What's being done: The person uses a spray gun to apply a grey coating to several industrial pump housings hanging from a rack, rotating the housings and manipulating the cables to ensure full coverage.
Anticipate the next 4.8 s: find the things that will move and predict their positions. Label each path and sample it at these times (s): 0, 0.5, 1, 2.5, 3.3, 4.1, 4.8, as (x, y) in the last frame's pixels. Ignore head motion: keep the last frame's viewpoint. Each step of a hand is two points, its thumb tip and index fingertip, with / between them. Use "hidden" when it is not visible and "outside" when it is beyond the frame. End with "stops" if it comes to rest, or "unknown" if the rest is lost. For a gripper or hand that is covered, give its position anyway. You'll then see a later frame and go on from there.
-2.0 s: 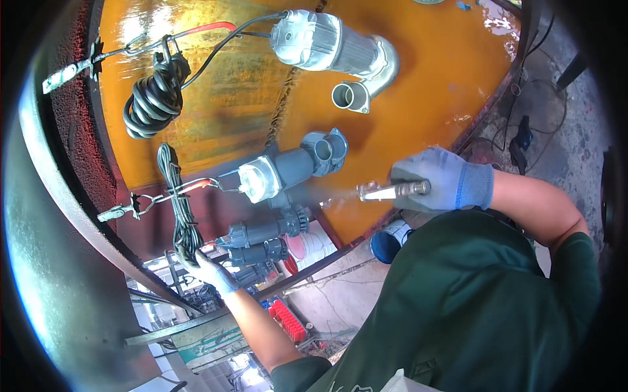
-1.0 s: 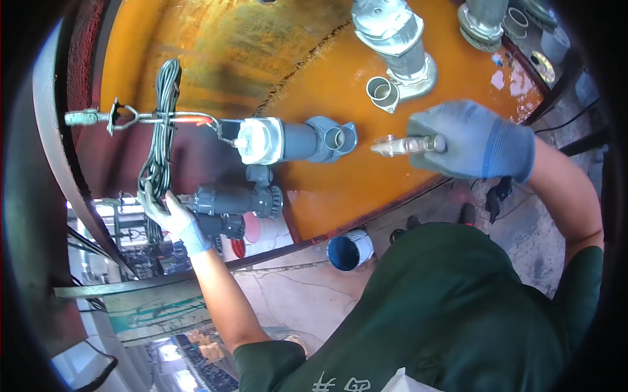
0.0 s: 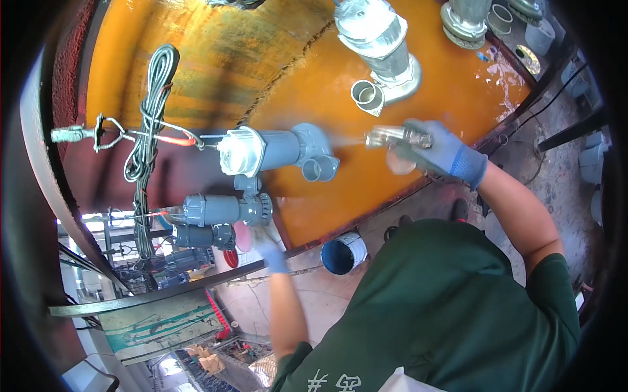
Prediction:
metal spray gun: (396, 138) (404, 147) (410, 141) (347, 101) (353, 87) (255, 172) (269, 197)
grey painted pump housing: (277, 150) (277, 150) (277, 150) (252, 164) (247, 168) (236, 181) (241, 184)
coiled black power cable: (151, 116) (151, 116) (151, 116) (143, 151) (134, 172) (127, 209) (133, 202)
left hand: (263, 226)/(263, 221) (359, 289)/(360, 288) (345, 258)/(330, 250) (175, 221)/(153, 219) (162, 212)/(128, 210) (163, 234)/(140, 232) (159, 232)/(142, 227)
right hand: (401, 150)/(406, 146) (413, 168)/(415, 155) (416, 159)/(421, 148) (353, 127)/(354, 111) (364, 121)/(356, 102) (258, 195)/(279, 154) (272, 212)/(276, 184)

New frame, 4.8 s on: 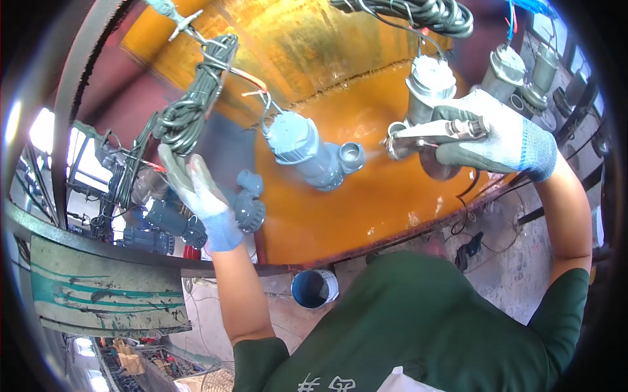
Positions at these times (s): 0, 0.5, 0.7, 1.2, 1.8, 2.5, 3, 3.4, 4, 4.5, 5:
metal spray gun: (434, 134) (442, 178) (449, 224) hidden hidden (433, 193) (421, 99) (391, 80) (388, 137) (361, 150) (339, 160)
grey painted pump housing: (308, 154) (294, 156) stops
coiled black power cable: (198, 96) (201, 66) (201, 66) (201, 66) (201, 66) (201, 66) (201, 66) (201, 66) (212, 80) (201, 71) (201, 71)
left hand: (190, 159)/(163, 148) (271, 238)/(267, 230) (292, 300)/(289, 297) (177, 332)/(160, 338) (150, 323)/(131, 324) (269, 318)/(271, 311) (301, 297)/(303, 295) (213, 208)/(203, 187) (205, 139)/(196, 109) (277, 240)/(282, 234) (321, 325)/(323, 325)
right hand: (442, 142)/(440, 128) (445, 192)/(434, 178) (444, 223)/(439, 213) (428, 217)/(424, 211) (431, 222)/(429, 217) (443, 209)/(435, 198) (432, 126)/(421, 94) (396, 125)/(397, 94) (398, 170)/(405, 149) (376, 168)/(383, 139) (344, 176)/(356, 154)

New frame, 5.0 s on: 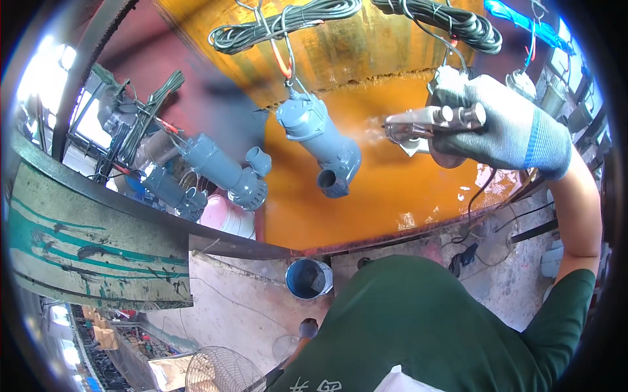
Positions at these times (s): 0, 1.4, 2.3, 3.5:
metal spray gun: (432, 122) (440, 155) (460, 189) (476, 125)
grey painted pump housing: (320, 140) (320, 140) (340, 129) (317, 145)
coiled black power cable: (285, 24) (285, 24) (260, 45) (244, 39)
left hand: (315, 317)/(316, 318) (311, 275)/(304, 265) (220, 98)/(210, 82) (190, 100)/(187, 81)
right hand: (438, 134)/(443, 121) (451, 170)/(448, 157) (463, 203)/(462, 198) (476, 146)/(473, 145)

